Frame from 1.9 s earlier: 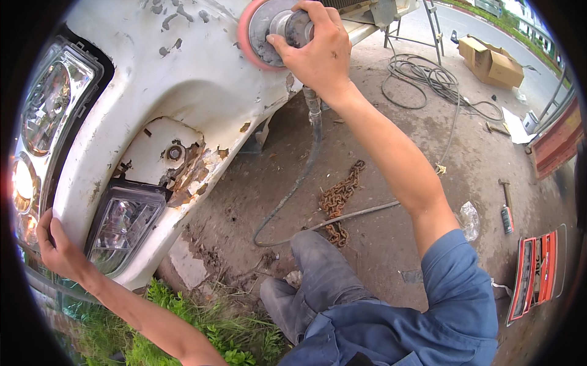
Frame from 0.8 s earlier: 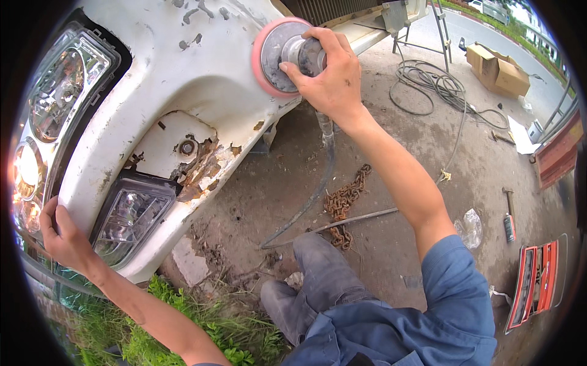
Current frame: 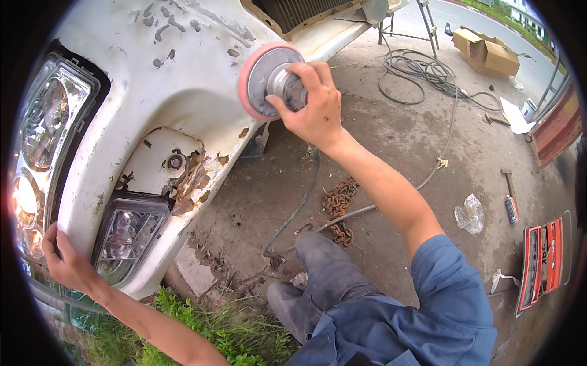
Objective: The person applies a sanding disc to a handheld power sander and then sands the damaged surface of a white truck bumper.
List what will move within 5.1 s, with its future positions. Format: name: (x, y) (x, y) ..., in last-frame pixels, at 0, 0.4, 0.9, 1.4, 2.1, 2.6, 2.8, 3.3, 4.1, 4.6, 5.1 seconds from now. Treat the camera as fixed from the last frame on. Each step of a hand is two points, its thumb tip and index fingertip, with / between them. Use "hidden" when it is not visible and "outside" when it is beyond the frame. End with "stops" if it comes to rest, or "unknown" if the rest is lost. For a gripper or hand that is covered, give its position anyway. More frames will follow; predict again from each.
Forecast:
pneumatic orbital sander with pink disc: (277, 82) (303, 78) (271, 103) (312, 91) (285, 120) (309, 109) (317, 101) (296, 103) (309, 68) (308, 71) (296, 80)
left hand: (56, 232)/(54, 223) (56, 229)/(53, 220) (54, 235)/(51, 227) (53, 232)/(50, 224) (50, 233)/(48, 226) (46, 233)/(43, 225) stops
right hand: (271, 101)/(286, 70) (293, 94)/(313, 70) (271, 118)/(292, 92) (297, 100)/(327, 88) (278, 124)/(311, 118) (299, 111)/(328, 109) (305, 104)/(333, 100) (287, 113)/(313, 96) (302, 76)/(326, 57) (304, 75)/(328, 57) (298, 82)/(322, 64)

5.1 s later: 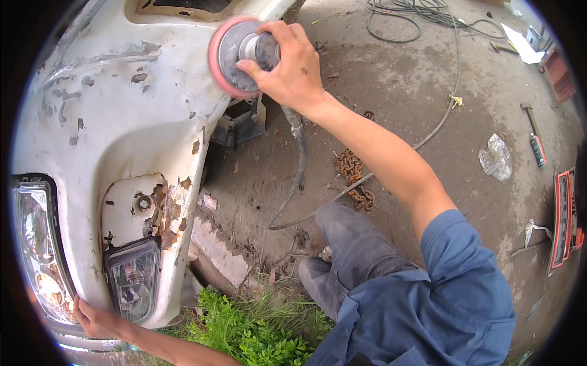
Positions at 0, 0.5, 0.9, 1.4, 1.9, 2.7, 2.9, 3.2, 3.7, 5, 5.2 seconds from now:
pneumatic orbital sander with pink disc: (245, 56) (269, 32) (271, 33) (256, 41) (224, 71) (252, 49) (246, 45) (232, 46) (210, 29) (212, 58) (232, 26)
right hand: (248, 58)/(269, 26) (260, 41)/(284, 11) (262, 38)/(288, 10) (246, 47)/(273, 18) (227, 74)/(247, 33) (247, 64)/(258, 26) (245, 59)/(256, 21) (231, 59)/(239, 18) (214, 29)/outside (220, 65)/(220, 24) (228, 43)/(240, 1)

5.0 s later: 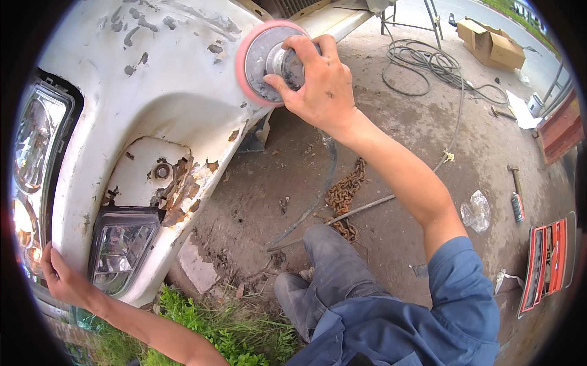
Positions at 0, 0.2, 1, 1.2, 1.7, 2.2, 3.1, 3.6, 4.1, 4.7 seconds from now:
pneumatic orbital sander with pink disc: (275, 63) (300, 43) (277, 5) (275, 5) (276, 11) (252, 12) outside outside outside outside
right hand: (279, 72)/(295, 38) (290, 56)/(314, 25) (282, 6)/outside (281, 6)/outside (276, 12)/outside (244, 19)/outside unknown

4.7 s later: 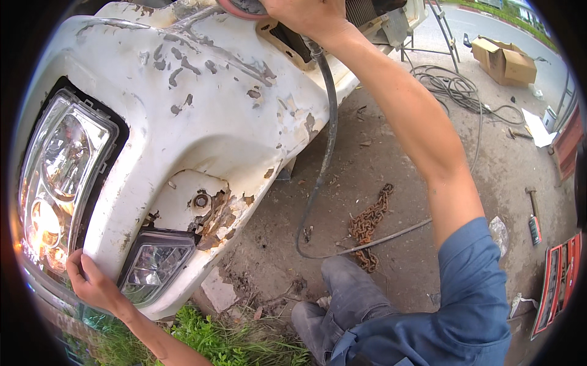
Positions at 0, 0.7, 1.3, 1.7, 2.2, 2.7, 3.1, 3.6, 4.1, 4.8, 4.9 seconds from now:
pneumatic orbital sander with pink disc: (248, 5) outside (315, 2) (306, 4) (304, 9) (301, 12) (312, 15) (307, 16) (363, 87) (345, 102) (343, 106)
left hand: (79, 256)/(79, 250) (80, 254)/(81, 249) (78, 257)/(80, 252) (78, 258)/(78, 251) (77, 258)/(78, 252) (76, 259)/(78, 254) (76, 258)/(77, 254) (76, 254)/(76, 250) (74, 250)/(72, 245) (69, 251)/(68, 246) (69, 251)/(67, 246)
right hand: outside outside outside outside (300, 3)/outside (305, 2)/outside (306, 13)/outside (315, 8)/outside (358, 89)/(379, 75) (341, 108)/(359, 94) (337, 111)/(357, 95)

